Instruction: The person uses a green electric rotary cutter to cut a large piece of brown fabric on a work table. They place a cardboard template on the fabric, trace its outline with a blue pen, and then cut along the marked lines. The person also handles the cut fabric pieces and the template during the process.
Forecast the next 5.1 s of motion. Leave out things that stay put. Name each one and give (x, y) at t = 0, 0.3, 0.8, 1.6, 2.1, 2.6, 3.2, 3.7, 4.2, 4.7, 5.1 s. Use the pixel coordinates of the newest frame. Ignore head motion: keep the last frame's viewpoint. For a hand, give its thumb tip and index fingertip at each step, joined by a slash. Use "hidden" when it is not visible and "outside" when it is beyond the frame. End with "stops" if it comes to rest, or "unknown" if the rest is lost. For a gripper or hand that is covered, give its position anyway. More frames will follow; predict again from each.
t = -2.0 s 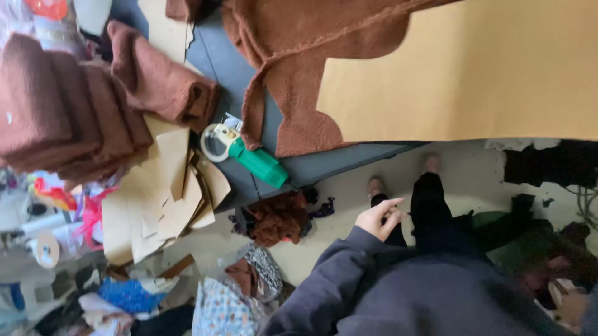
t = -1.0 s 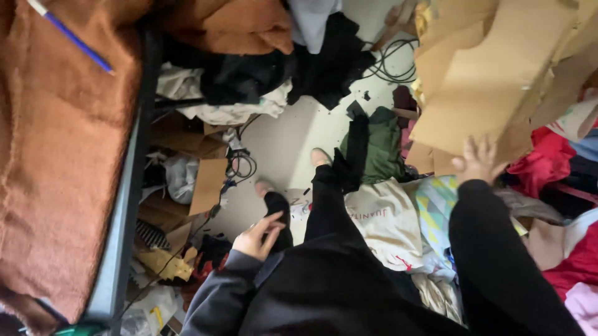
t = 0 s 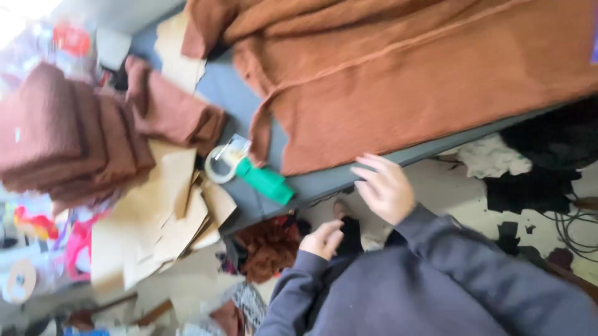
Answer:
green electric rotary cutter: (257, 175) (220, 207) (288, 204) (586, 124) (565, 112) (557, 99) (550, 93) (547, 86) (540, 72) (542, 75) (534, 61)
left hand: (340, 236)/(339, 225) (280, 267)/(280, 255) (340, 277)/(339, 273) (498, 116)/(500, 89) (492, 113)/(501, 94) stops
right hand: (360, 186)/(358, 171) (258, 237)/(241, 207) (308, 227)/(293, 195) (564, 145)/(567, 127) (552, 131)/(552, 113) (548, 116)/(545, 101) (541, 108)/(539, 95) (541, 104)/(537, 91) (531, 87)/(528, 76) (534, 93)/(530, 80) (527, 81)/(525, 70)

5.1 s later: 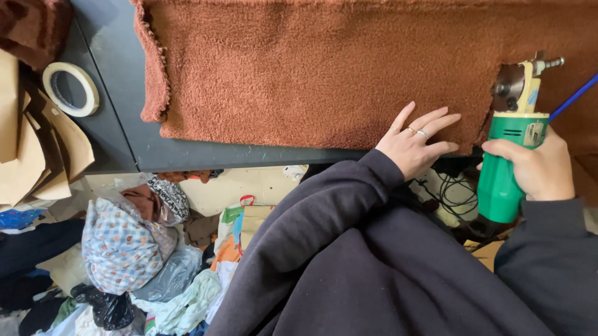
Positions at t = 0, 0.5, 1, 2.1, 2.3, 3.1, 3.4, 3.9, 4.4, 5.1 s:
green electric rotary cutter: (513, 138) (510, 169) (508, 147) (512, 126) (513, 118) (524, 84) (524, 79) (526, 98) (585, 88) outside
left hand: (438, 156)/(458, 146) (469, 100)/(487, 28) (463, 101)/(476, 26) (464, 103)/(475, 26) (464, 100)/(475, 24) (465, 101)/(476, 23) (467, 101)/(476, 23) (456, 129)/(470, 58) (452, 133)/(473, 46) (477, 111)/(500, 55)
right hand: (488, 149)/(497, 133) (487, 172)/(493, 160) (484, 154)/(494, 140) (488, 133)/(495, 118) (488, 128)/(495, 114) (497, 93)/(504, 80) (497, 96)/(503, 86) (505, 110)/(510, 101) (569, 117)/(573, 86) outside/(590, 27)

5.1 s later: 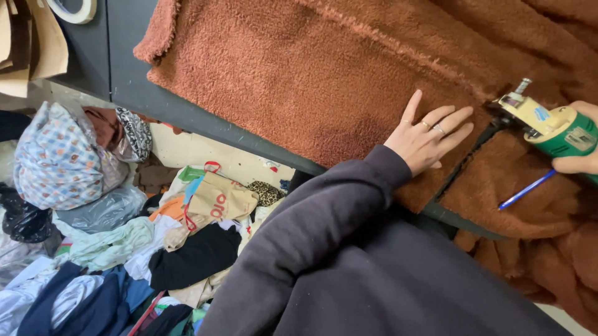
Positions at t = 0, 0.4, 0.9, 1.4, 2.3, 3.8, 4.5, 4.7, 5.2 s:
green electric rotary cutter: (561, 133) (565, 125) (560, 107) (534, 85) (464, 46) (457, 150) (425, 139) (432, 140) (461, 189)
large brown fleece fabric: (374, 79) (374, 79) (374, 79) (374, 79) (374, 79) (341, 58) (327, 68) (319, 66) (316, 66)
left hand: (438, 164)/(474, 124) (442, 167)/(479, 121) (449, 138)/(476, 119) (452, 135)/(478, 116) (447, 170)/(473, 113) (248, 81)/(247, 55) (202, 41)/(196, 38) (326, 67)/(314, 50) (331, 74)/(309, 34)
right hand: (553, 166)/(554, 130) (551, 150)/(549, 115) (552, 142)/(549, 106) (529, 121)/(526, 82) (461, 81)/(462, 34) (445, 169)/(444, 147) (410, 159)/(417, 124) (416, 163)/(425, 128) (451, 210)/(454, 173)

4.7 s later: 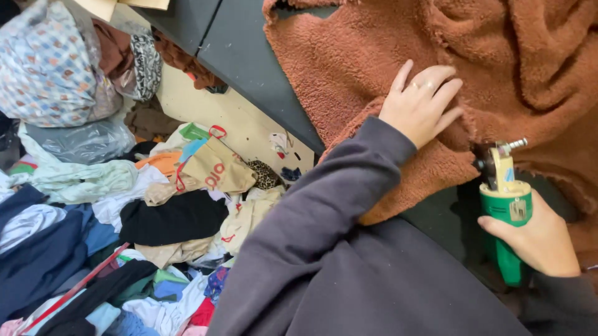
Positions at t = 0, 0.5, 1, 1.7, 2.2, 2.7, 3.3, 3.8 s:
green electric rotary cutter: (505, 207) (498, 257) (493, 206) (481, 192) (473, 176) (470, 172) (464, 152) (459, 131)
large brown fleece fabric: (430, 93) (425, 92) (399, 75) (390, 69) stops
left hand: (452, 102)/(452, 82) (443, 108)/(455, 66) (396, 179)/(411, 150) (408, 155)/(411, 119) (407, 156)/(413, 126) stops
right hand: (481, 221)/(500, 192) (481, 272)/(495, 239) (475, 225)/(488, 193) (466, 209)/(481, 175) (458, 190)/(474, 157) (452, 186)/(467, 154) (446, 170)/(460, 137) (440, 150)/(454, 121)

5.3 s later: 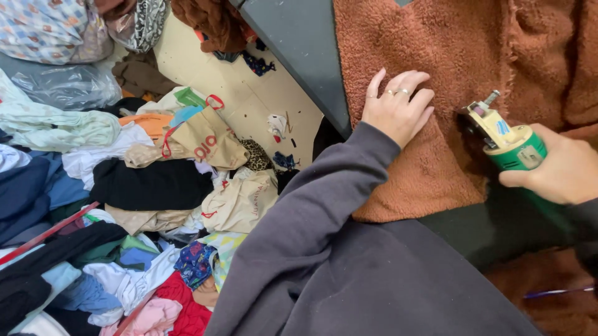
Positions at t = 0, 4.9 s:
large brown fleece fabric: (458, 98) (495, 119)
left hand: (430, 105)/(430, 92) (396, 201)/(380, 151)

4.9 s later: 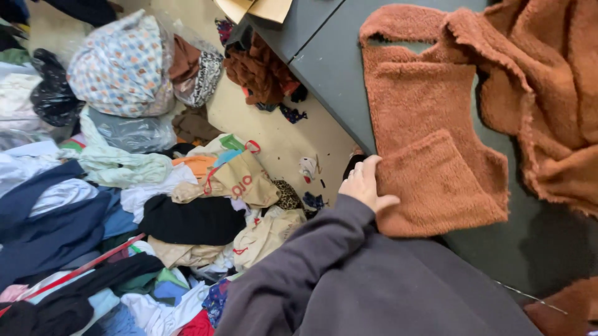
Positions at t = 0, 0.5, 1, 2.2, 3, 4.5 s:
green electric rotary cutter: hidden hidden hidden (352, 223) (395, 223) (475, 253)
large brown fleece fabric: (472, 126) (491, 187) (487, 194) (420, 182) (433, 162) (520, 180)
left hand: (400, 204)/(381, 162) (527, 321)/(514, 302) (403, 180)/(419, 175) (360, 169)/(372, 173) (361, 162)/(372, 169) (382, 93)/(383, 89)

